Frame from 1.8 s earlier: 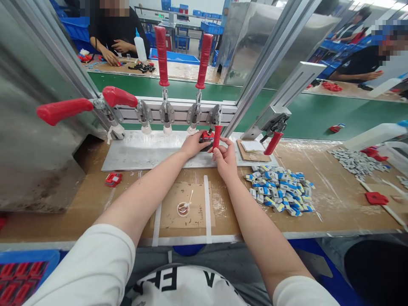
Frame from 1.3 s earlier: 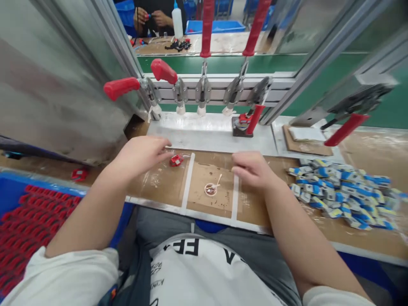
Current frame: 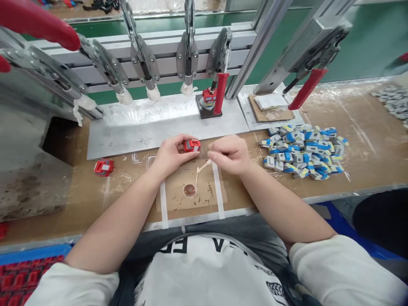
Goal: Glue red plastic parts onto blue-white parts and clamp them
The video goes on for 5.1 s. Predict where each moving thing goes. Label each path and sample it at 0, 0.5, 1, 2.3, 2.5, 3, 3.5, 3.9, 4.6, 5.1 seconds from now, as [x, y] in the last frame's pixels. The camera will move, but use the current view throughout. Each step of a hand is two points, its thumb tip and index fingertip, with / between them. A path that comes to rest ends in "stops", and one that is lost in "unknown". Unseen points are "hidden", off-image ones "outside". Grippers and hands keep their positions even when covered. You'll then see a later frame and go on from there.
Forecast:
red plastic housing: [192, 146] [193, 147] [193, 147] [194, 143] [191, 137] [189, 132] [183, 134] [189, 136] [193, 141] [227, 123]
blue-white plastic part: hidden hidden hidden hidden hidden hidden [213, 130] [212, 132] [204, 139] [237, 122]
cotton swab: [204, 166] [202, 140] [203, 140] [203, 151] [192, 187] stops
left hand: [201, 154]/[197, 142] [203, 155]/[199, 144] [202, 156]/[199, 144] [202, 152]/[198, 138] [199, 145]/[191, 130] [197, 140]/[187, 117] [191, 141]/[185, 119] [196, 148]/[190, 131] [201, 154]/[195, 138] [232, 136]/[225, 108]
right hand: [206, 155]/[224, 163] [208, 130]/[221, 143] [210, 131]/[223, 142] [202, 142]/[223, 150] [189, 188]/[211, 182] [267, 145]/[269, 143] [211, 136]/[206, 124] [208, 140]/[206, 128] [202, 145]/[198, 137] [240, 128]/[228, 117]

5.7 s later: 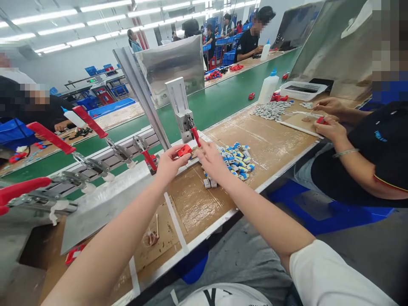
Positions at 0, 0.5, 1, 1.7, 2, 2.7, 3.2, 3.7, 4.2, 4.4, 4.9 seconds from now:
red plastic housing: [184, 151] [187, 142] [191, 139] [193, 143] stops
red plastic housing: [75, 254] [75, 254] [75, 254] [75, 254] [75, 254] [74, 257] [74, 258] [125, 216] [147, 204] stops
cotton swab: [150, 238] [150, 238] [150, 238] [150, 238] [150, 238] [150, 238] [150, 238] [151, 239] [151, 235] [149, 227] [145, 200]
toggle clamp with ribbed red handle: [150, 161] [150, 161] [150, 161] [150, 161] [150, 160] [135, 142] [137, 156] stops
red-handled toggle press: [196, 137] [198, 114] [202, 130] [196, 137] stops
black square fixture plate: [160, 166] [160, 166] [160, 166] [160, 166] [160, 166] [154, 166] [147, 171] stops
left hand: [191, 154]/[187, 147] [192, 146]/[188, 142] [197, 142]/[193, 140] [182, 162]/[176, 164] [158, 166]/[155, 167] [124, 146]/[139, 143] [80, 254]/[70, 260] [127, 220]/[124, 213] [151, 210]/[149, 200] stops
right hand: [197, 150]/[195, 140] [198, 107]/[197, 108] [197, 124]/[199, 127] [197, 147]/[204, 146] [173, 157]/[177, 159] [152, 157]/[151, 151] [141, 157]/[142, 158] [143, 237]/[160, 224] [140, 236]/[159, 224] [136, 222]/[159, 214] [139, 193]/[157, 196]

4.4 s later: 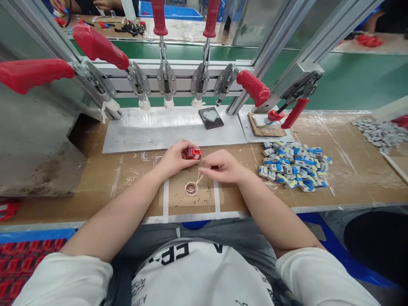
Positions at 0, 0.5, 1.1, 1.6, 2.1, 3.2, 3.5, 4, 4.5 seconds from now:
red plastic housing: [193, 154] [193, 155] [193, 154] [195, 155] [193, 149] [191, 145] [193, 145] [189, 147] [189, 144]
blue-white plastic part: hidden hidden hidden hidden hidden hidden [271, 143] [246, 137] [215, 131]
cotton swab: [200, 178] [200, 149] [203, 152] [202, 151] [199, 178] [191, 186] stops
left hand: [199, 161]/[198, 151] [199, 162]/[199, 152] [199, 161]/[199, 151] [199, 161]/[201, 152] [198, 156]/[197, 146] [201, 153]/[195, 141] stops
right hand: [198, 168]/[215, 172] [205, 138]/[215, 152] [206, 140]/[219, 152] [205, 141]/[215, 154] [195, 169]/[211, 175] [273, 145]/[271, 142] [267, 148]/[266, 144] [243, 140]/[239, 135] [218, 133]/[213, 126]

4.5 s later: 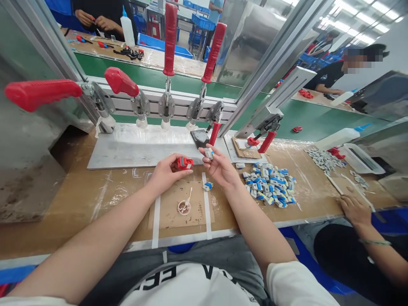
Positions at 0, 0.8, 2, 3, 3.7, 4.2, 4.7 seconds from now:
red plastic housing: [184, 163] [186, 166] [193, 142] [204, 132] stops
blue-white plastic part: [208, 153] [197, 162] [200, 146] hidden hidden hidden hidden
toggle clamp with ribbed red handle: [214, 133] [214, 133] [214, 133] [242, 116] [228, 131] [225, 133] [224, 134]
left hand: [193, 172]/[188, 162] [197, 175]/[190, 165] [203, 146]/[194, 136] [211, 136]/[205, 130] [211, 137]/[207, 130] [212, 139]/[206, 130] [204, 149]/[199, 128]
right hand: [212, 155]/[207, 148] [196, 166]/[193, 160] [206, 157]/[202, 146] [258, 113]/[240, 108] [233, 137]/[227, 131] [230, 143]/[223, 133] [214, 144]/[212, 136]

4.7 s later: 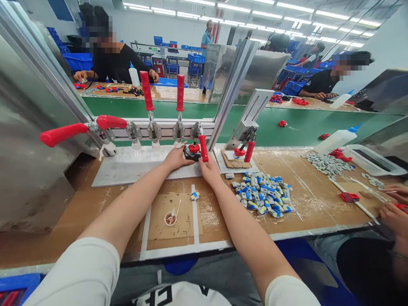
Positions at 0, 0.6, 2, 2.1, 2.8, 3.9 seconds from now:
left hand: [194, 163]/[189, 144] [194, 164]/[190, 145] [198, 157]/[194, 145] [199, 161]/[194, 145] [199, 162]/[194, 147] [196, 153]/[194, 146]
right hand: [199, 158]/[199, 150] [190, 153]/[195, 148] [209, 152]/[208, 147] [203, 158]/[204, 154] [201, 158]/[197, 156] [206, 155]/[202, 148]

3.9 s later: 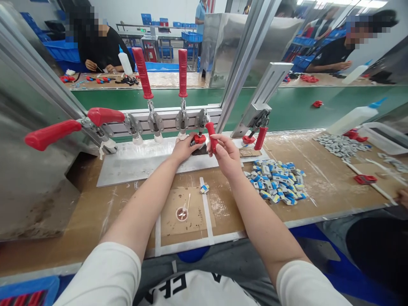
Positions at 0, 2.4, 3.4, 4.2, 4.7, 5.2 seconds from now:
red plastic housing: hidden hidden [135, 212] [183, 176] stops
cotton swab: [182, 212] [182, 212] [182, 212] [195, 181] [190, 173] [192, 173]
right hand: [217, 146]/[211, 138] [202, 190]/[204, 190] [182, 209]/[195, 210] [195, 172]/[209, 181] [192, 165]/[206, 174] [195, 166]/[208, 173]

